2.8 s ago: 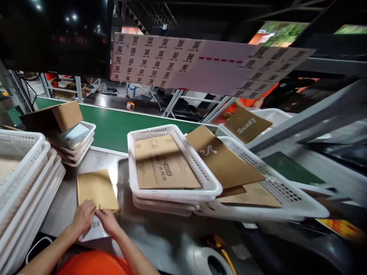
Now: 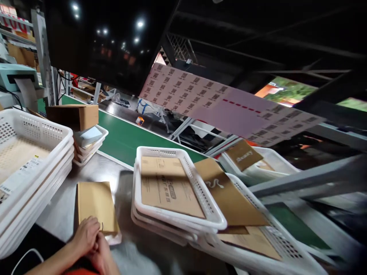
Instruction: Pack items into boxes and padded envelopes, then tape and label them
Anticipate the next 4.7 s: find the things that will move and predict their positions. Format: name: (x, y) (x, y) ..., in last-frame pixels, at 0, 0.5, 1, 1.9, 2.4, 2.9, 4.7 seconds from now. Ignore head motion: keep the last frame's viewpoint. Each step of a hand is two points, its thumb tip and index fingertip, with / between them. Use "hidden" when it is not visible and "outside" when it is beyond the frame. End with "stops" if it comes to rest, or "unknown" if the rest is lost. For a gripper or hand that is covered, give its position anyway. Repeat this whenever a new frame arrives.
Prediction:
tan padded envelope: (96, 208) (94, 211) (89, 210) (88, 211) (86, 204) (88, 208) (92, 196)
left hand: (95, 228)/(97, 236) (79, 229)/(80, 220) (65, 240)/(65, 242) (63, 243)/(61, 245) (58, 239)/(65, 229) (60, 237)/(63, 239) unknown

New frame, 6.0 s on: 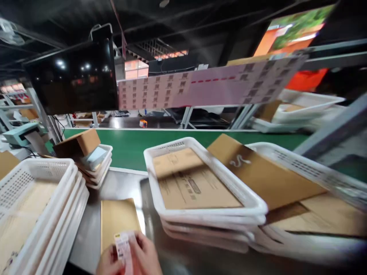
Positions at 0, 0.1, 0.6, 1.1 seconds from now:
white printed shipping label: (124, 252) (127, 268) (123, 272) outside
right hand: (126, 239)/(125, 244) (122, 244)/(122, 248) (116, 247)/(113, 251) (115, 254)/(111, 253)

